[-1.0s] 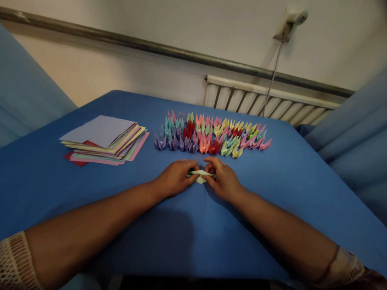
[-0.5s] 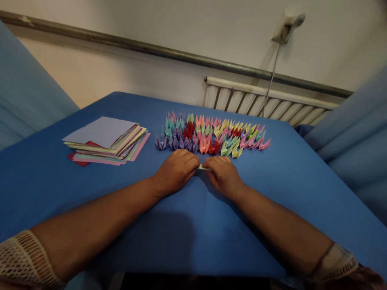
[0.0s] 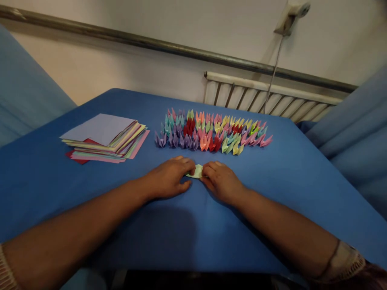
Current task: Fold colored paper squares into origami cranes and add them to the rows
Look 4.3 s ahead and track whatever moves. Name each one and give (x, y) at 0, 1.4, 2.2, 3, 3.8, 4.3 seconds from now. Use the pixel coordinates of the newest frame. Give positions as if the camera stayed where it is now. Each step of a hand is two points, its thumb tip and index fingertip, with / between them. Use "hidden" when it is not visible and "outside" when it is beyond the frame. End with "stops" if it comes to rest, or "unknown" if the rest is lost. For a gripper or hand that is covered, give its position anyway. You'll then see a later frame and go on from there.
left hand: (191, 181)/(195, 177) (196, 174)/(194, 174) (192, 170)/(191, 168) (196, 171)/(199, 172) (198, 177)/(199, 176) (198, 173)/(198, 174)
right hand: (201, 179)/(202, 178) (215, 182)/(207, 180) (208, 188)/(201, 179) stops

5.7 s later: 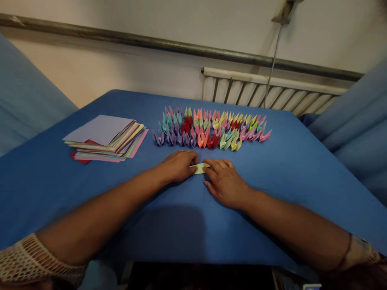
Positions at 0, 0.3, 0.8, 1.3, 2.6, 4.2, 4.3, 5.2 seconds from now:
pale green folded origami paper: (201, 168) (205, 165) (211, 154) (212, 157) (211, 163) (207, 167) stops
left hand: (196, 169)/(195, 168) (203, 164)/(199, 165) (204, 160)/(202, 159) (206, 163)/(204, 164) (204, 164)/(205, 165) (209, 166)/(203, 166) (209, 167)/(202, 167) (207, 163)/(199, 161)
right hand: (206, 182)/(202, 170) (211, 167)/(213, 151) (207, 162)/(207, 164) (208, 164)/(206, 163) (209, 166)/(205, 167) (208, 164)/(212, 171) (208, 166)/(212, 171) (209, 161)/(212, 167)

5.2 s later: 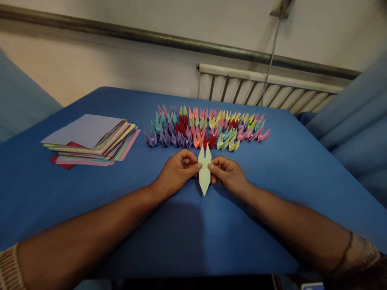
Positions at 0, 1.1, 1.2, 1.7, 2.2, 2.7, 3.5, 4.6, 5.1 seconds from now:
left hand: (204, 166)/(196, 163) (204, 171)/(204, 161) (204, 171)/(203, 161) (205, 165)/(200, 165) (206, 165)/(200, 158) (206, 166)/(201, 160) (210, 175)/(205, 171) (207, 169)/(206, 167) (207, 170)/(207, 167)

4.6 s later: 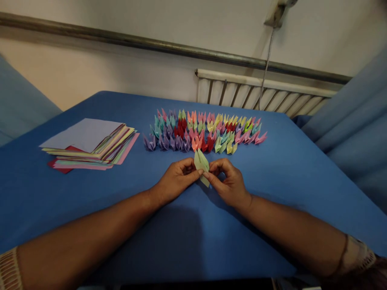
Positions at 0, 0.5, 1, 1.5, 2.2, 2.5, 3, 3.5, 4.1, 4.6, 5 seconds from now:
left hand: (205, 173)/(205, 170) (205, 173)/(206, 170) (202, 169)/(197, 163) (204, 174)/(202, 168) (204, 172)/(201, 159) (206, 173)/(201, 174) (202, 165)/(201, 174) (203, 170)/(200, 169) (204, 169)/(199, 170) (208, 175)/(201, 171) (208, 176)/(200, 172)
right hand: (206, 175)/(211, 174) (207, 172)/(208, 174) (208, 170)/(212, 169) (207, 173)/(206, 169) (204, 170)/(207, 174) (205, 172)/(209, 179) (205, 174)/(209, 185) (212, 166)/(207, 175) (204, 174)/(207, 173) (209, 169)/(208, 172) (207, 172)/(207, 174)

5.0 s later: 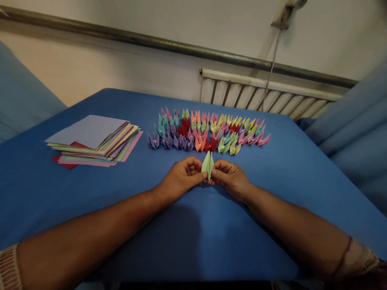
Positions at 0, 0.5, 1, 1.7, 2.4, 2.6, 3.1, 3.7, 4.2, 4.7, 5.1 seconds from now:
pale green folded origami paper: (208, 165) (207, 166) (208, 167) (203, 175) (206, 168) (204, 166) (205, 169) stops
left hand: (211, 176)/(203, 171) (210, 176)/(205, 169) (209, 172)/(206, 171) (207, 166)/(203, 174) (210, 175)/(207, 167) (208, 171)/(205, 172) (208, 172)/(209, 168) (207, 173)/(210, 172) (208, 173)/(207, 174) (206, 172)/(207, 169) (205, 175)/(209, 171)
right hand: (210, 171)/(210, 173) (208, 175)/(208, 176) (208, 173)/(210, 177) (203, 180)/(206, 183) (205, 176)/(207, 177) (205, 176)/(207, 174) (213, 170)/(213, 167) (216, 167)/(216, 169) (209, 172)/(212, 172) (216, 170)/(209, 175) (208, 175)/(206, 171)

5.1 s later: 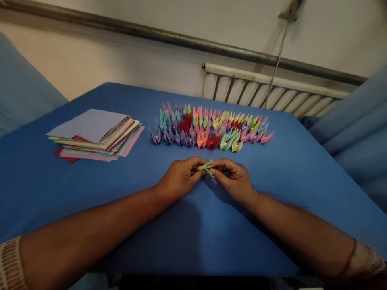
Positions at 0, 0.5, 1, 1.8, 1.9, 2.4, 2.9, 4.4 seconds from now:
left hand: (206, 171)/(210, 168) (213, 177)/(208, 181) (211, 169)/(206, 166) (213, 171)/(208, 173) (213, 171)/(209, 173) (213, 169)/(210, 171) (213, 168)/(209, 170) (211, 164)/(209, 165)
right hand: (210, 171)/(207, 168) (218, 165)/(213, 164) (212, 167)/(212, 164) (215, 169)/(211, 167) (215, 170)/(211, 167) (215, 170)/(211, 169) (215, 170)/(211, 168) (212, 167)/(209, 167)

